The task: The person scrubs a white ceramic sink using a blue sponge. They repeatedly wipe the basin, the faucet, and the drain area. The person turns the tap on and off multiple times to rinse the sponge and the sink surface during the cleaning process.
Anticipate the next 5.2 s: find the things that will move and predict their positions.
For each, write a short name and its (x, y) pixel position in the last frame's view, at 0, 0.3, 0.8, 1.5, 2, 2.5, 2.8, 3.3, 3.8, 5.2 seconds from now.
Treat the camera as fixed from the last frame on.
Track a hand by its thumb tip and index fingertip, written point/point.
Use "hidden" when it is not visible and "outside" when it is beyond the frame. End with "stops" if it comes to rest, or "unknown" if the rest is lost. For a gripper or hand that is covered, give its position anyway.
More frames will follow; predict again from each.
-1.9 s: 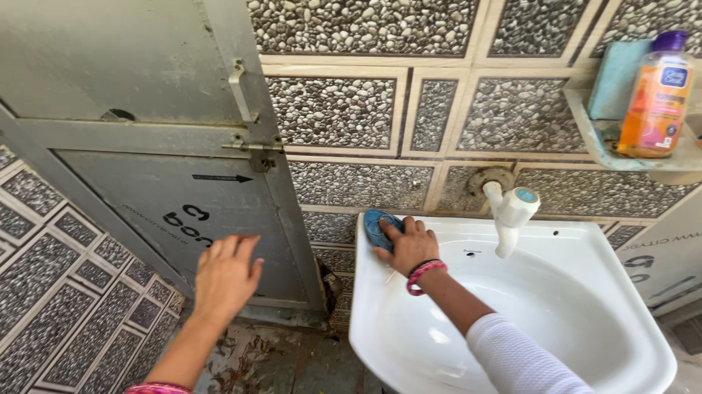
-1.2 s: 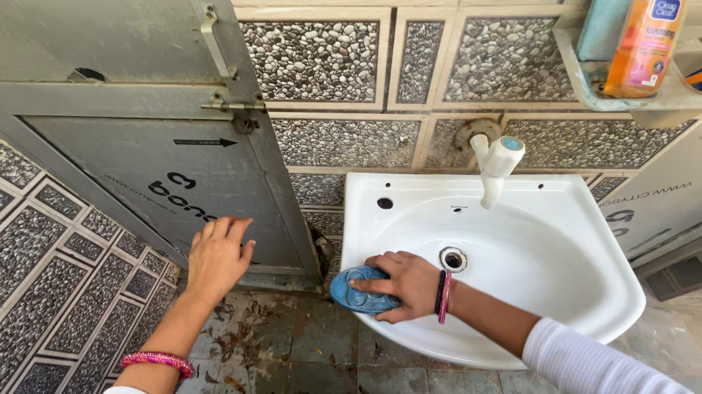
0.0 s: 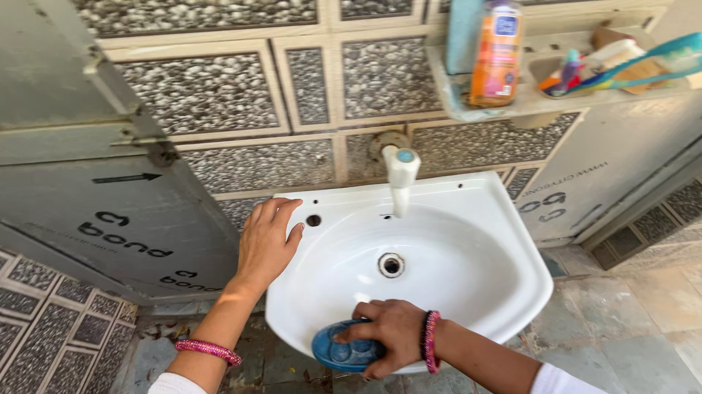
blue oval scrub brush: (349, 346) (406, 341) (383, 340) (418, 322) (379, 322) (440, 310) (418, 317) (393, 322) (449, 306) (421, 322)
left hand: (301, 227)/(298, 202) (342, 222)/(341, 198) (343, 236)/(346, 213) (397, 263)/(400, 255) (438, 255)/(442, 249) (443, 259)/(447, 255) (452, 253)/(453, 257) (454, 255)/(451, 262) (432, 262)/(422, 260) (420, 167)/(409, 163)
right hand: (372, 378)/(339, 339) (427, 375)/(396, 335) (404, 374)/(373, 334) (430, 350)/(412, 315) (397, 339)/(373, 322) (446, 327)/(434, 305) (422, 331)/(413, 318) (401, 332)/(379, 323) (455, 322)/(439, 301) (429, 337)/(409, 314)

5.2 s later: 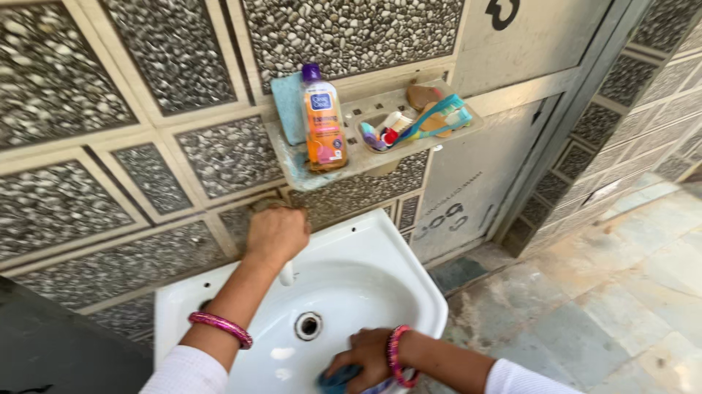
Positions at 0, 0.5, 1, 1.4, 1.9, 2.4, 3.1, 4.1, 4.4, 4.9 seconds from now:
blue oval scrub brush: (347, 379) (387, 340) (383, 285) (418, 319) (384, 239) (314, 264) (368, 230) (367, 232) (372, 236) (317, 270)
left hand: (306, 223)/(296, 222) (311, 231)/(303, 228) (311, 222)/(309, 225) stops
right hand: outside/(335, 373) (400, 367)/(382, 337) (394, 308)/(379, 285) (432, 344)/(409, 308) (387, 258)/(382, 232) (310, 294)/(310, 261) (361, 252)/(370, 226) (364, 254)/(368, 228) (368, 258)/(372, 232) (317, 290)/(305, 264)

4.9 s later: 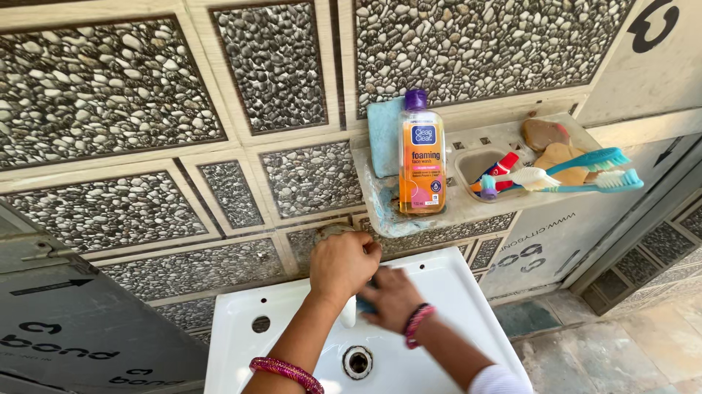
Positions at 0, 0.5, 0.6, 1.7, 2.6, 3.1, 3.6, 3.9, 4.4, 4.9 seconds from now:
blue oval scrub brush: (369, 295) (365, 288) (375, 281) (472, 375) (446, 271) (375, 274) (437, 262) (454, 286) (477, 369) outside
left hand: (376, 246)/(370, 249) (375, 243)/(369, 249) (375, 243)/(370, 250) (369, 241)/(369, 249) (376, 240)/(371, 250) (374, 240)/(371, 251) (372, 240)/(370, 246) (373, 242)/(371, 243) (371, 257)/(368, 235) (285, 294)/(285, 257)
right hand: (365, 317)/(356, 286) (367, 307)/(357, 280) (379, 305)/(366, 276) outside/(463, 367) (460, 297)/(444, 267) (384, 299)/(372, 274) (433, 286)/(432, 262) (452, 313)/(451, 283) outside/(473, 359) outside

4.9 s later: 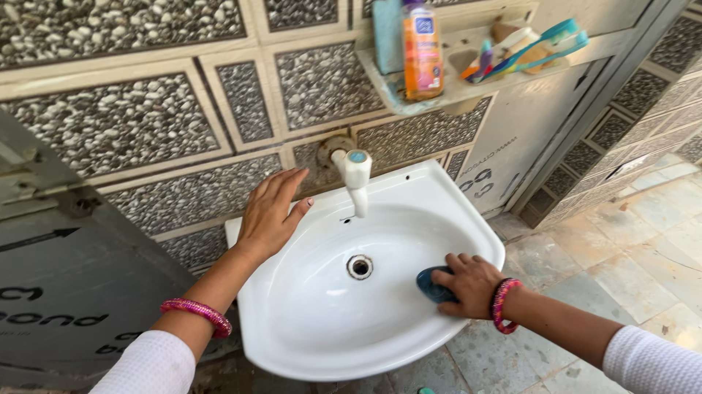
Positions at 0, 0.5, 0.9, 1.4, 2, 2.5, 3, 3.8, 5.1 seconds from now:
blue oval scrub brush: (441, 285) (344, 325) (376, 315) (425, 265) (356, 313) (411, 240) (341, 242) (410, 248) (350, 314)
left hand: (310, 200)/(303, 170) (291, 225)/(284, 196) (319, 223)/(313, 196) (332, 217)/(323, 192) (320, 240)/(312, 213) (304, 241)/(298, 216) (302, 246)/(298, 221) (332, 250)/(331, 227) (328, 255)/(321, 237)
right hand: (442, 309)/(435, 279) (340, 350)/(343, 322) (380, 340)/(373, 307) (428, 280)/(420, 257) (354, 320)/(350, 306) (414, 255)/(405, 251) (352, 263)/(345, 262) (431, 259)/(412, 248) (335, 323)/(337, 299)

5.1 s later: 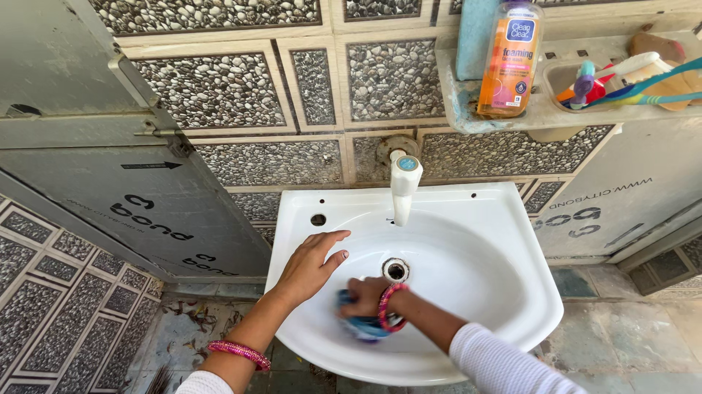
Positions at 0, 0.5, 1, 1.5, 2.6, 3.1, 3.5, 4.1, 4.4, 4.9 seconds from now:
blue oval scrub brush: (360, 315) (395, 274) (364, 279) (376, 315) (364, 313) (384, 271) (345, 313) (375, 272) (392, 256) (337, 305)
left hand: (345, 255)/(347, 234) (347, 247)/(349, 228) (332, 257)/(334, 237) (331, 278)/(342, 259) (341, 298)/(342, 287) (320, 278)/(321, 266) (252, 202)/(284, 191) (282, 215)/(285, 203) (244, 232)/(248, 220) (229, 246)/(232, 234)
right hand: (341, 318)/(355, 295) (395, 300)/(394, 266) (361, 297)/(364, 266) (364, 316)/(369, 298) (354, 322)/(353, 292) (383, 294)/(384, 263) (337, 322)/(336, 299) (378, 295)/(376, 263) (392, 277)/(398, 245) (356, 324)/(334, 294)

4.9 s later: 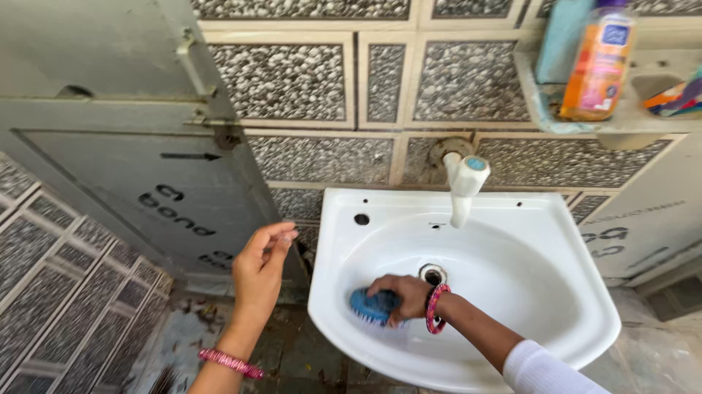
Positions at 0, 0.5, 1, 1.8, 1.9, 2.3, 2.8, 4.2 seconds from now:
blue oval scrub brush: (375, 305) (371, 267) (420, 253) (334, 278) (334, 260) (396, 209) (341, 209) (344, 208)
left hand: (286, 236)/(289, 224) (284, 235)/(288, 223) (285, 229)/(289, 220) (282, 232)/(288, 222) (279, 233)/(285, 222) (251, 242)/(256, 229) (245, 244)/(250, 230) (234, 256)/(240, 241)
right hand: (394, 327)/(372, 294) (371, 293)/(375, 255) (407, 268)/(437, 247) (330, 303)/(335, 265) (328, 284)/(336, 250) (385, 229)/(399, 202) (333, 229)/(342, 203) (333, 228)/(346, 203)

